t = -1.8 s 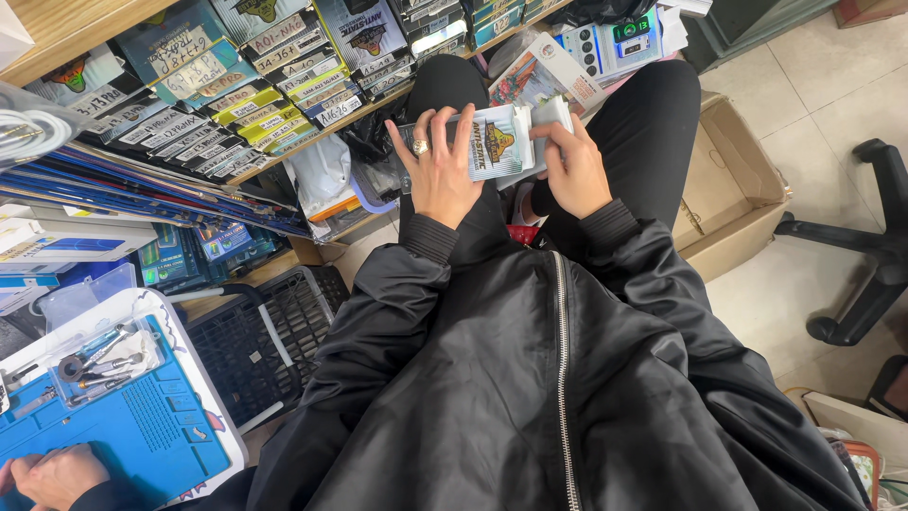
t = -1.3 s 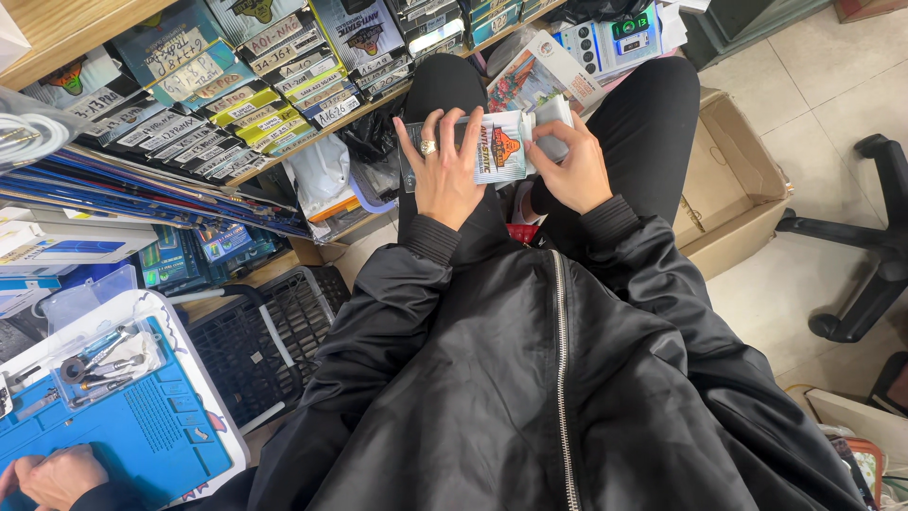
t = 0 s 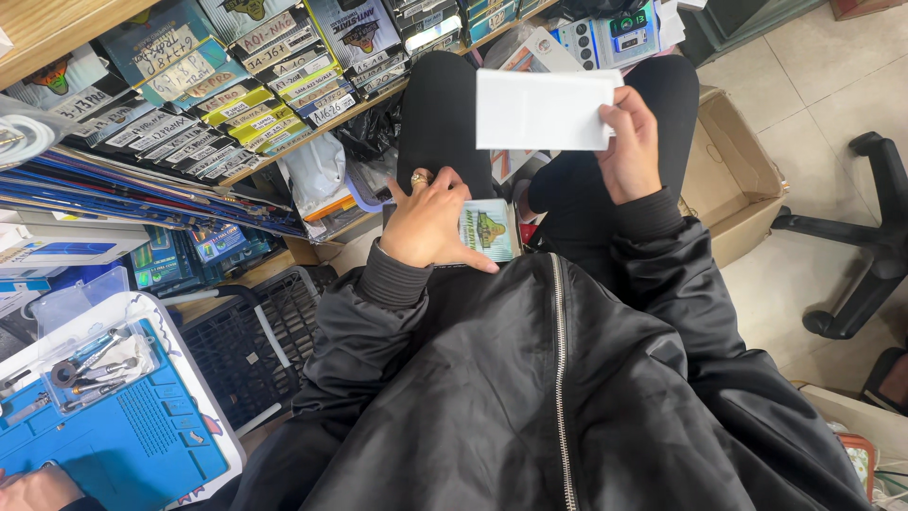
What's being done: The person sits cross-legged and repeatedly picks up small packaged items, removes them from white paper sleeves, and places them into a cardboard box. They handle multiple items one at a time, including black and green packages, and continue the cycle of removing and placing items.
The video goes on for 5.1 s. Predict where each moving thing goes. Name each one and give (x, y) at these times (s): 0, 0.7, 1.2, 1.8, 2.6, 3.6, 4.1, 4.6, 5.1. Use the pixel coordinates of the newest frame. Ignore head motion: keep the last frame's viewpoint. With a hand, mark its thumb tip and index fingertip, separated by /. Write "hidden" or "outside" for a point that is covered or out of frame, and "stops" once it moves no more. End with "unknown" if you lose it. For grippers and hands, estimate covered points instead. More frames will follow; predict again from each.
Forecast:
printed screen protector package: (475, 231) (466, 250) stops
stack of white paper sleeves: (546, 111) (514, 189) (504, 193) (500, 187) (486, 168) (495, 172) (491, 170) (477, 159) (447, 151)
single white paper sleeve: hidden hidden hidden (503, 189) (492, 170) (507, 186) (503, 178) (542, 67) (456, 137)
left hand: (494, 274)/(463, 208) (465, 137)/(491, 153) (506, 165)/(542, 192) (482, 153)/(538, 193) (476, 141)/(533, 160) (497, 161)/(543, 181) (491, 153)/(537, 174) (454, 127)/(519, 143) (414, 111)/(479, 106)
right hand: (603, 111)/(607, 115) (561, 155)/(554, 151) (535, 153)/(538, 153) (541, 133)/(540, 131) (524, 119)/(528, 123) (569, 100)/(572, 102) (542, 138)/(539, 121) (605, 84)/(624, 89) (471, 201)/(471, 191)

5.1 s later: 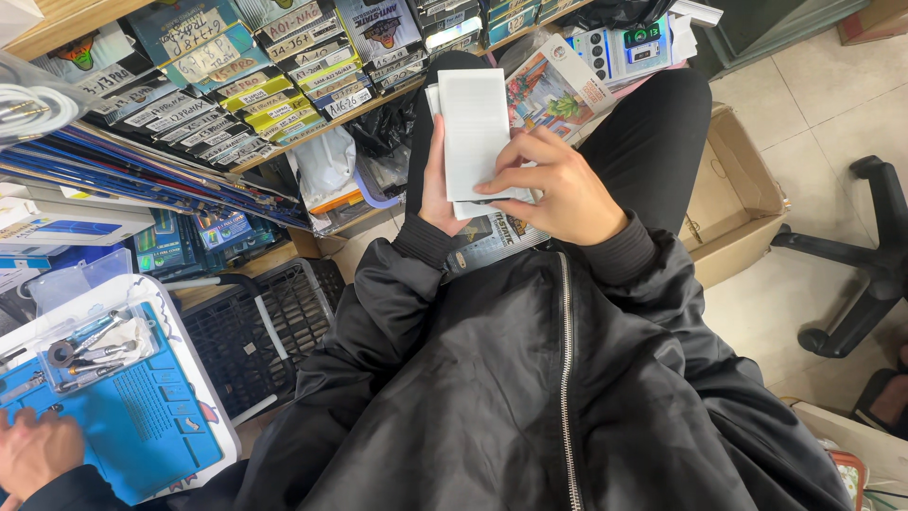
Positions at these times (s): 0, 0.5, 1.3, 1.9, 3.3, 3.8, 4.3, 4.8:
stack of white paper sleeves: (465, 149) (472, 164) (510, 161) (500, 157) (507, 147) (415, 143) (466, 139) (496, 154)
single white paper sleeve: (477, 135) (487, 126) (572, 91) (543, 115) (540, 110) (549, 88) (512, 155) (525, 178)
left hand: (436, 107)/(500, 106) (434, 115)/(494, 111) (500, 163)/(519, 125) (492, 146)/(512, 117) (499, 158)/(491, 96) (441, 131)/(438, 108) (438, 124)/(497, 127) (472, 138)/(550, 156)
right hand: (488, 199)/(489, 189) (504, 171)/(507, 166) (636, 86)/(599, 101) (548, 134)/(557, 148) (555, 122)/(566, 141) (585, 102)/(591, 83) (561, 154)/(575, 67) (570, 141)/(579, 118)

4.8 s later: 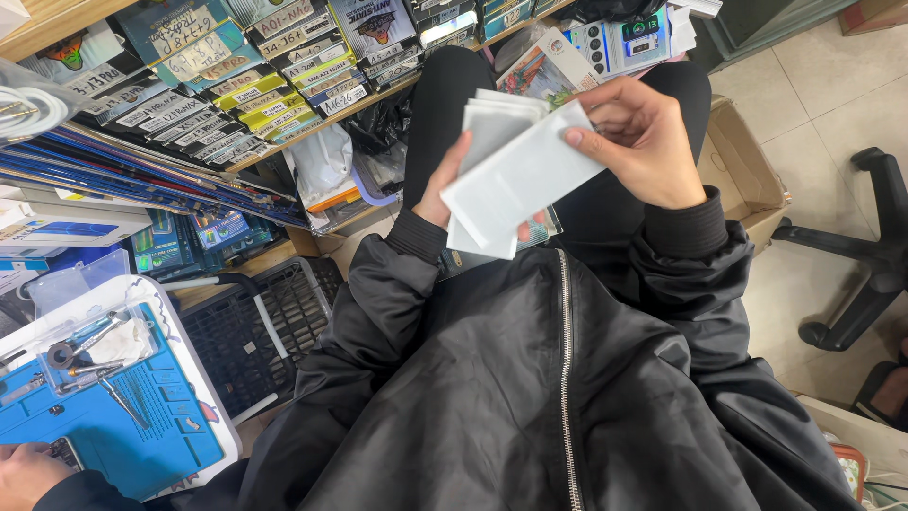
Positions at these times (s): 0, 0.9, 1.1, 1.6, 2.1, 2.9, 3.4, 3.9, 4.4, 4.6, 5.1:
black glass screen protector: hidden hidden hidden hidden hidden (586, 113) (586, 114) (583, 115) (573, 123) (562, 124) hidden
left hand: (467, 132)/(547, 151) (504, 157)/(556, 185) (505, 156)/(557, 184) (506, 155)/(557, 185) (506, 156)/(556, 185) (510, 160)/(552, 197) stops
right hand: (567, 134)/(576, 111) (564, 139)/(566, 109) (562, 138)/(568, 103) (560, 139)/(571, 102) (558, 146)/(561, 107) (616, 79)/(634, 63) (610, 83)/(627, 67) (605, 85)/(622, 72) (583, 105)/(597, 87) (567, 126)/(579, 107) (551, 150)/(560, 139)

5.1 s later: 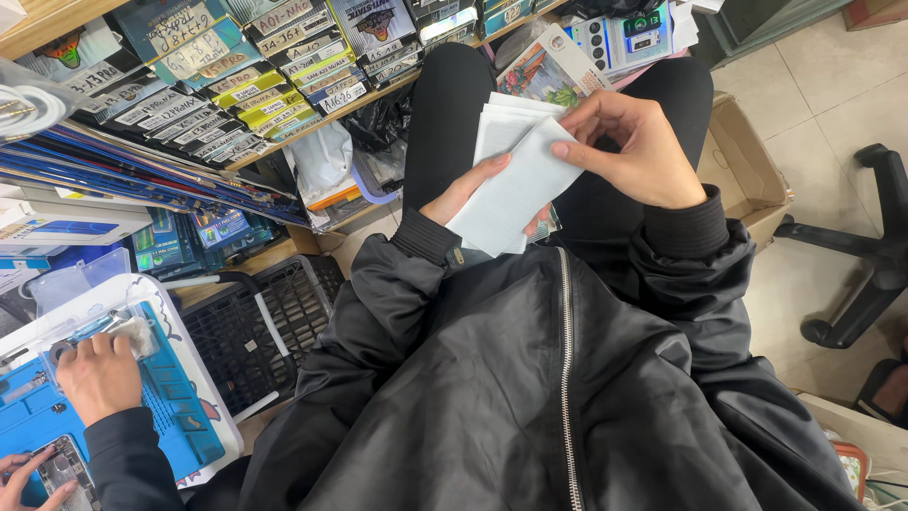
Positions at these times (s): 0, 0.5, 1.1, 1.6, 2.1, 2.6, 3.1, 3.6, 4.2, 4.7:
stack of white paper sleeves: (501, 146) (503, 164) (487, 153) (481, 154) (486, 149) (491, 144) (502, 150) stops
single white paper sleeve: (516, 186) (548, 178) (548, 170) (518, 172) (516, 169) (517, 169) (523, 180) (528, 181) (530, 182) (525, 175)
black glass screen protector: hidden hidden hidden hidden hidden hidden hidden (579, 113) (597, 98) (575, 106)
left hand: (509, 155)/(554, 193) (509, 164)/(554, 178) (513, 184)/(528, 167) (498, 193)/(548, 193) (489, 133)/(556, 180) (499, 142)/(554, 176) (513, 159)/(559, 187) (516, 161)/(557, 193) (521, 164)/(558, 195) (513, 154)/(559, 189)
right hand: (553, 147)/(561, 136) (586, 146)/(594, 128) (588, 125)/(594, 122) (567, 106)/(564, 96) (551, 121)/(551, 104) (566, 119)/(568, 118) (569, 123)/(565, 125) (597, 95)/(599, 94) (634, 62)/(635, 59) (597, 88)/(599, 84)

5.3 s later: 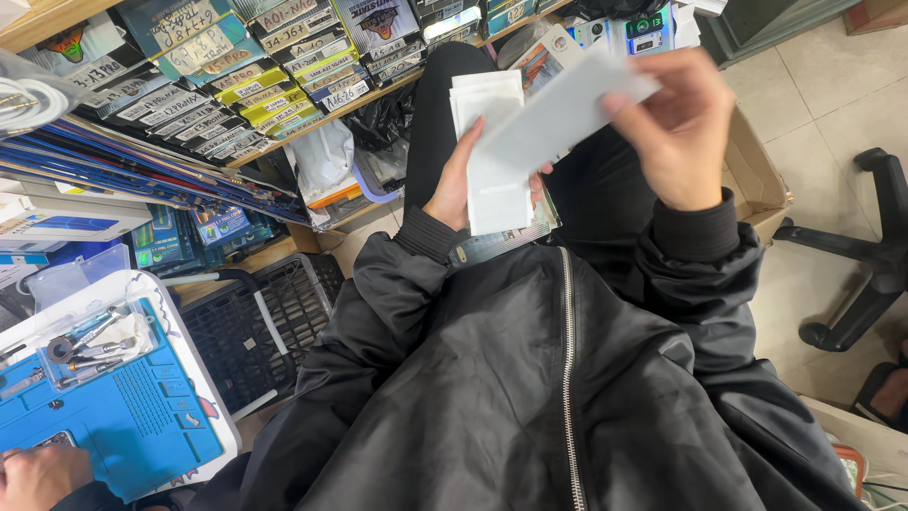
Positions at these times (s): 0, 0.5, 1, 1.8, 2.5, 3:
stack of white paper sleeves: (492, 153) (450, 126) (438, 127) (421, 135) (421, 137) (428, 127)
single white paper sleeve: (560, 118) (490, 151) (470, 144) (460, 135) (458, 134) (477, 130)
left hand: (480, 118)/(546, 136) (444, 97)/(504, 101) (454, 119)/(480, 93) (447, 111)/(444, 94) (444, 109)/(442, 97) (470, 121)/(471, 102)
right hand: (605, 97)/(634, 71) (511, 201)/(509, 204) (544, 136)/(547, 120) (534, 132)/(530, 131) (531, 134)/(523, 133) (541, 132)/(541, 131)

